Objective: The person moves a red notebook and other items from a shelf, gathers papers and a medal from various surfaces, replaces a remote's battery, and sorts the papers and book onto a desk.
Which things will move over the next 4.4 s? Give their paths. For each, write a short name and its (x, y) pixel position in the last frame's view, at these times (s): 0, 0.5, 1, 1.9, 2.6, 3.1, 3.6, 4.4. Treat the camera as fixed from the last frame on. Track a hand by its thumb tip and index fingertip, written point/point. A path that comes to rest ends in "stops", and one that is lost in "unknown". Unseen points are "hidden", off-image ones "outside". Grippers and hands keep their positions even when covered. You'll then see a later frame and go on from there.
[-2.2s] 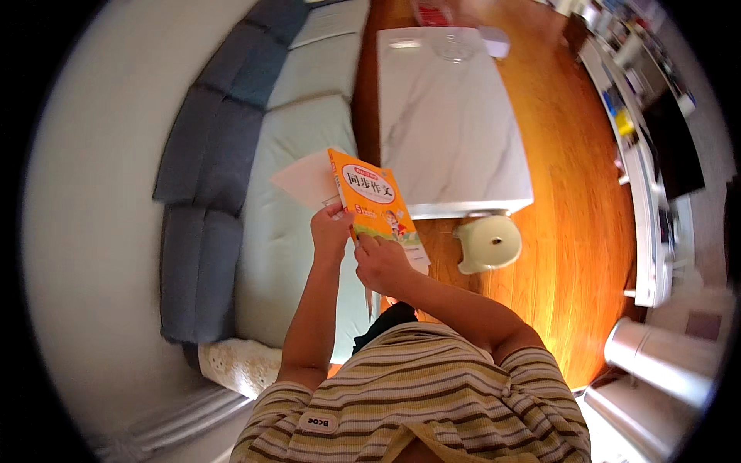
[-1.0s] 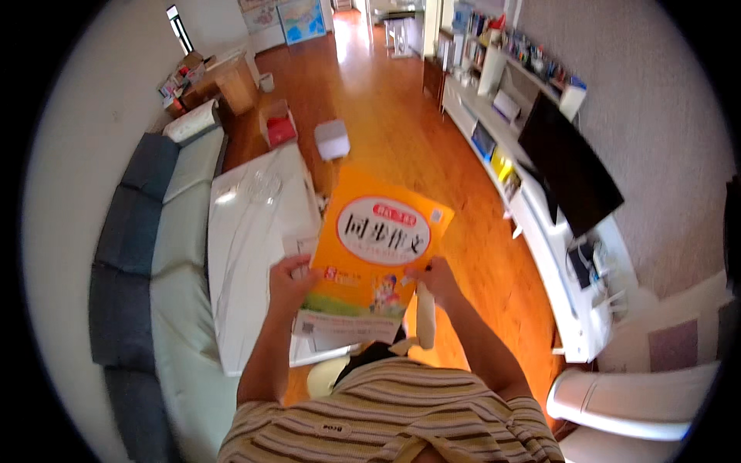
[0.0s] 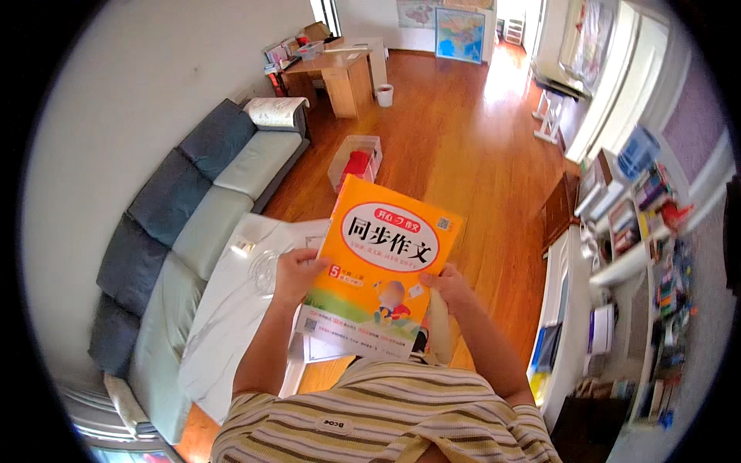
orange workbook: (380, 269) (528, 215) (432, 155) (453, 133) (452, 140) (468, 146) (467, 145) (389, 93)
award certificate: (318, 350) (377, 198) (337, 168) (355, 157) (359, 146) (366, 168) (377, 186) (445, 190)
blank white paper sheets: (307, 234) (427, 168) (375, 129) (391, 118) (397, 115) (380, 117) (389, 145) (429, 113)
beige folded strip: (439, 328) (540, 289) (469, 192) (484, 166) (474, 181) (484, 190) (476, 178) hidden
left hand: (327, 262)/(322, 257) (354, 172)/(352, 159) (309, 151)/(292, 144) (329, 151)/(314, 152) (331, 141)/(318, 140) (344, 145)/(335, 136) (368, 156)/(366, 153) (356, 86)/(354, 83)
right hand: (420, 277)/(415, 267) (549, 230)/(548, 227) (457, 154)/(455, 154) (473, 131)/(470, 131) (472, 144)/(470, 143) (489, 154)/(490, 159) (485, 149)/(490, 147) (415, 89)/(410, 91)

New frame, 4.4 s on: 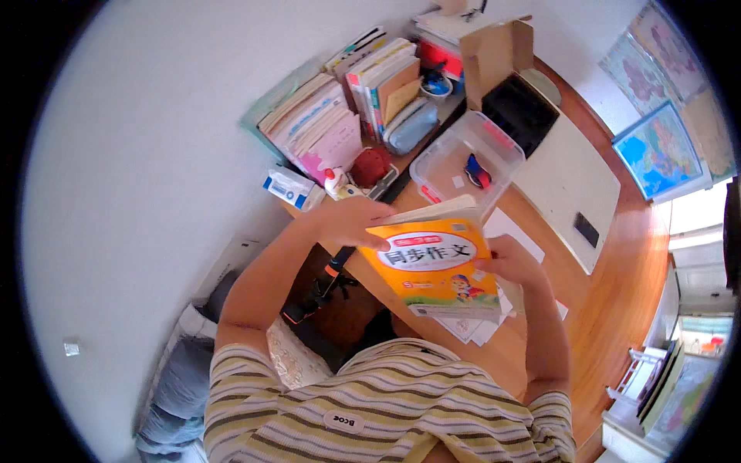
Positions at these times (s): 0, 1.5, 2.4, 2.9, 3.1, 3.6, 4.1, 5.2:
orange workbook: (434, 264) (340, 43) (388, 62) (388, 55) (391, 57) (382, 64) (371, 64) hidden
beige folded strip: hidden (425, 106) (424, 103) (419, 104) (416, 100) (421, 116) (427, 133) (396, 214)
left hand: (385, 248)/(394, 221) (321, 42)/(316, 35) (380, 66)/(372, 62) (379, 63)/(377, 63) (379, 66)/(375, 67) (380, 63)/(379, 62) (423, 145)/(421, 128) (389, 227)/(376, 214)
right hand: (476, 266)/(472, 256) (405, 89)/(387, 71) (404, 93)/(385, 72) (397, 89)/(379, 70) (397, 92)/(379, 73) (392, 91)/(376, 69) (436, 110)/(437, 111) (491, 310)/(490, 310)

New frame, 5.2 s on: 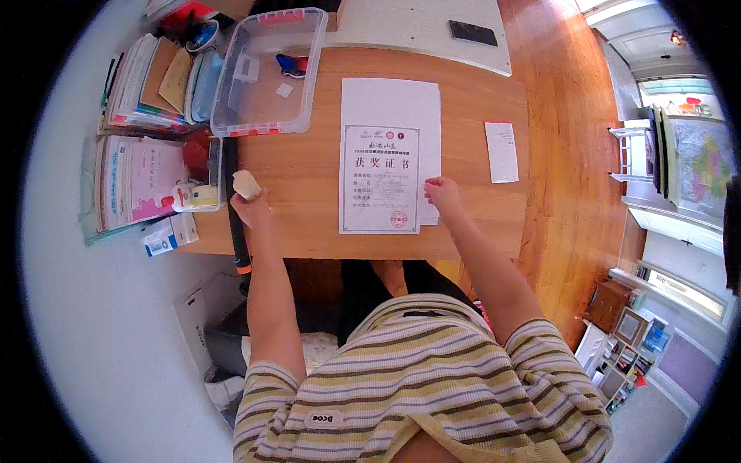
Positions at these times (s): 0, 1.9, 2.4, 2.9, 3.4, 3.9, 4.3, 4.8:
award certificate: (381, 179) (385, 179) (470, 189) (413, 168) (430, 168) (412, 157) (413, 153) (407, 149)
blank white paper sheets: (394, 113) (394, 113) (384, 149) (366, 154) (358, 152) stops
beige folded strip: (245, 185) (287, 166) stops
medal with red and blue ribbon: (292, 66) (292, 66) (292, 66) (292, 66) (292, 66) (303, 69) (305, 68) (278, 57)
left hand: (262, 189)/(242, 189) (352, 184)/(348, 178) (356, 183)/(325, 168) (358, 193)/(334, 172) (301, 98)/(300, 94) (307, 69)/(293, 59) (304, 76)/(296, 67) (268, 58)/(264, 52)
right hand: (426, 185)/(426, 184) (435, 167)/(422, 169) (493, 204)/(490, 198) (440, 170)/(438, 167) (458, 173)/(458, 165) (447, 169)/(446, 160) (445, 167)/(444, 159) (441, 163)/(440, 154)

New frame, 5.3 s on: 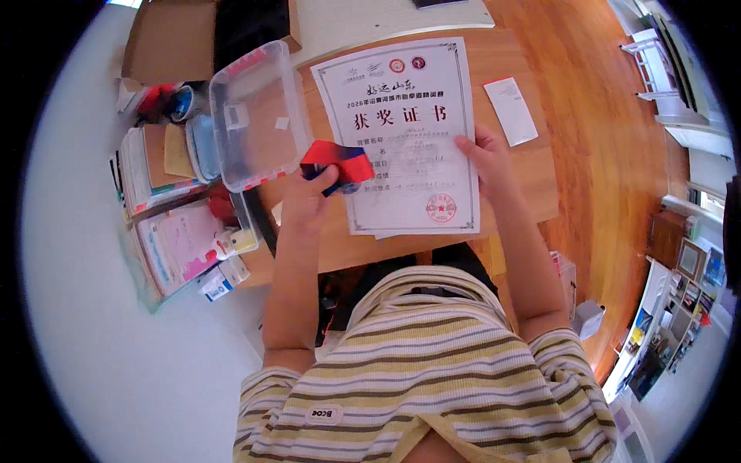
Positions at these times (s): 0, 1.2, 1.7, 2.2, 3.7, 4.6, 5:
award certificate: (402, 139) (406, 163) (402, 172) (405, 172) (385, 197) (357, 217) (293, 263)
blank white paper sheets: (388, 235) (388, 235) (411, 102) (406, 103) (445, 149) (406, 104) (249, 129)
medal with red and blue ribbon: (338, 167) (376, 168) (384, 170) (384, 170) (358, 205) (332, 227) (266, 286)
left hand: (334, 167)/(331, 148) (375, 168)/(369, 159) (383, 173)/(372, 169) (384, 173)/(371, 168) (364, 203)/(357, 195) (337, 229)/(324, 216) (274, 285)/(257, 271)
right hand: (456, 138)/(448, 126) (469, 140)/(464, 140) (464, 159)/(464, 163) (460, 153)/(465, 160) (487, 156)/(484, 151) (483, 118)/(475, 108) (325, 94)/(321, 92)

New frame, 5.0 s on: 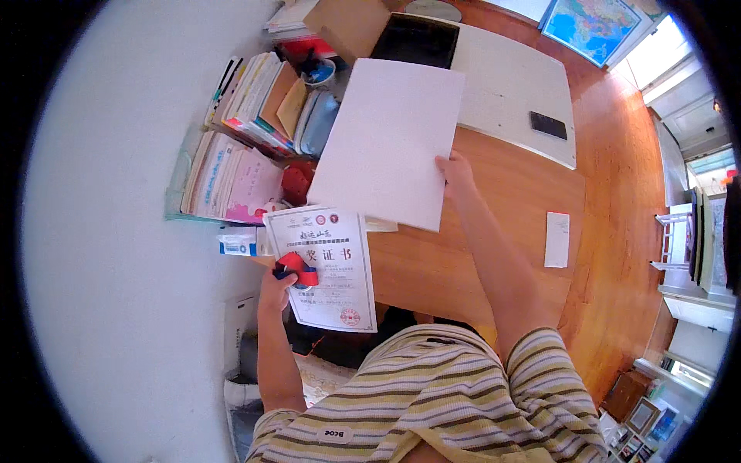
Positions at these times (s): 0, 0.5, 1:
award certificate: (324, 269) (336, 178) (382, 134)
blank white paper sheets: (388, 145) (404, 136) (392, 204)
medal with red and blue ribbon: (298, 272) (300, 177) (362, 120)
left hand: (297, 276)/(287, 256) (302, 183)/(297, 163) (361, 123)/(349, 105)

